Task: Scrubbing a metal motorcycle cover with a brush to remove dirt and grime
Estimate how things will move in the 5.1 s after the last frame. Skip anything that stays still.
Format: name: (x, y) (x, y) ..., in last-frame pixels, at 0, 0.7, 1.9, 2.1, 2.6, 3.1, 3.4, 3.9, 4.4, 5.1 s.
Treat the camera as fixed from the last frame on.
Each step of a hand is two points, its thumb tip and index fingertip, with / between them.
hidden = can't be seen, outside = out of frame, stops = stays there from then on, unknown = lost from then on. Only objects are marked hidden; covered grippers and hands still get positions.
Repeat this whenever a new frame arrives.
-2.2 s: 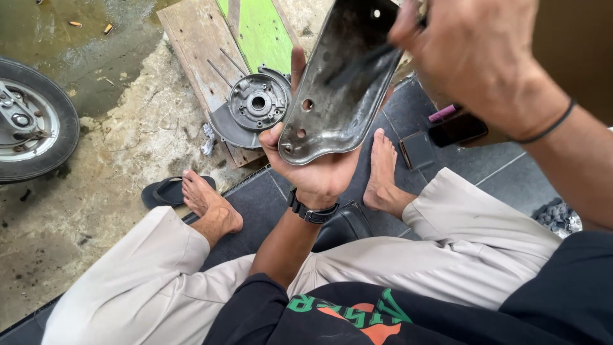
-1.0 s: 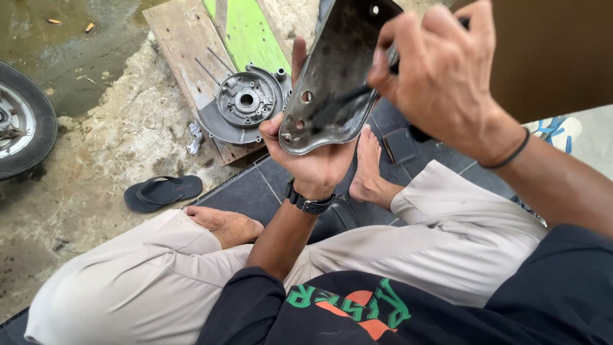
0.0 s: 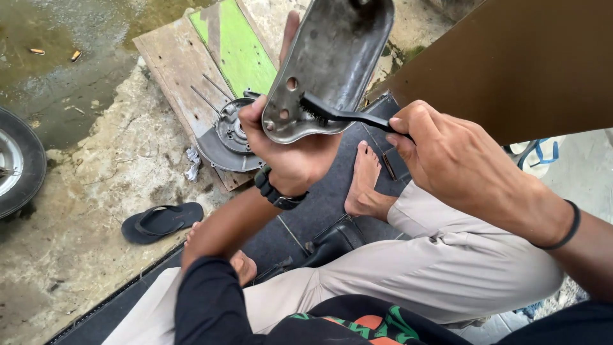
metal motorcycle cover: (330, 62) (315, 81) (321, 92) (324, 91) (332, 97) (339, 104) (333, 109) (339, 113) (331, 112) (330, 111)
black scrubbing brush: (369, 119) (347, 121) (371, 77) (370, 90) (369, 107) (395, 71) (382, 79) (382, 88) (378, 70) (378, 72)
left hand: (261, 106)/(297, 21) (249, 131)/(289, 66) (263, 128)/(318, 66) (267, 108)/(316, 73) (285, 123)/(326, 80) (294, 113)/(336, 81) (286, 116)/(330, 83) (291, 126)/(334, 94) (283, 119)/(327, 93) (279, 116)/(329, 82)
right hand: (394, 138)/(408, 125) (386, 132)/(357, 103) (392, 88)/(391, 75) (386, 100)/(391, 90) (387, 118)/(385, 95) (412, 84)/(409, 70) (403, 88)/(400, 76) (400, 103)/(396, 84) (397, 83)/(393, 70) (400, 83)/(394, 71)

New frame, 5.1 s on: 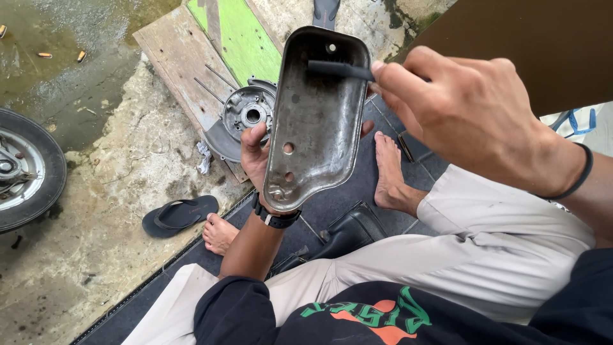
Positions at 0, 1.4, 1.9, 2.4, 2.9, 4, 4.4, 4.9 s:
black scrubbing brush: (366, 74) (361, 71) (355, 80) (354, 93) (356, 78) (352, 82) (352, 98) (360, 82)
left hand: (264, 126)/(315, 83) (269, 128)/(311, 90) (266, 126)/(288, 122) (266, 126)/(312, 87) (265, 126)/(312, 86) (262, 128)/(309, 86) (256, 129)/(295, 99) (259, 132)/(305, 92)
right hand: (391, 84)/(383, 72) (384, 84)/(377, 67) (380, 87)/(373, 72) (379, 97)/(374, 79) (377, 88)/(376, 74) (373, 97)/(369, 80) (378, 112)/(370, 94) (385, 96)/(379, 83)

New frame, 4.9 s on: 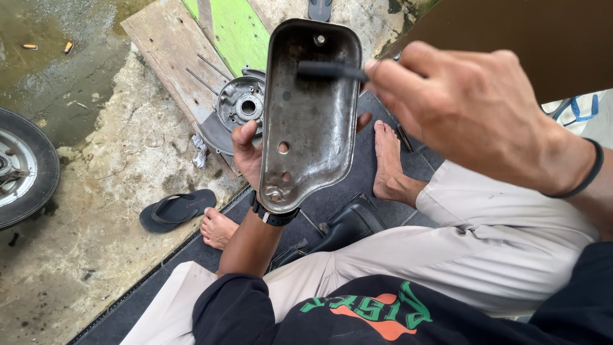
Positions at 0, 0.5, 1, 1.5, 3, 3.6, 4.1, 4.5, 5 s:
black scrubbing brush: (358, 74) (352, 98) (360, 69) (357, 80) (361, 66) (356, 82) (352, 105) (350, 110) (361, 77)
left hand: (254, 127)/(301, 84) (254, 131)/(291, 99) (253, 131)/(266, 122) (253, 128)/(256, 141) (263, 123)/(294, 97) (264, 118)/(297, 90) (262, 118)/(282, 105) (263, 119)/(276, 108) (267, 117)/(304, 84)
right hand: (384, 88)/(378, 74) (384, 108)/(372, 87) (386, 86)/(381, 69) (382, 92)/(378, 74) (383, 77)/(377, 63) (384, 96)/(375, 76) (381, 117)/(371, 99) (384, 116)/(372, 99) (383, 94)/(380, 76)

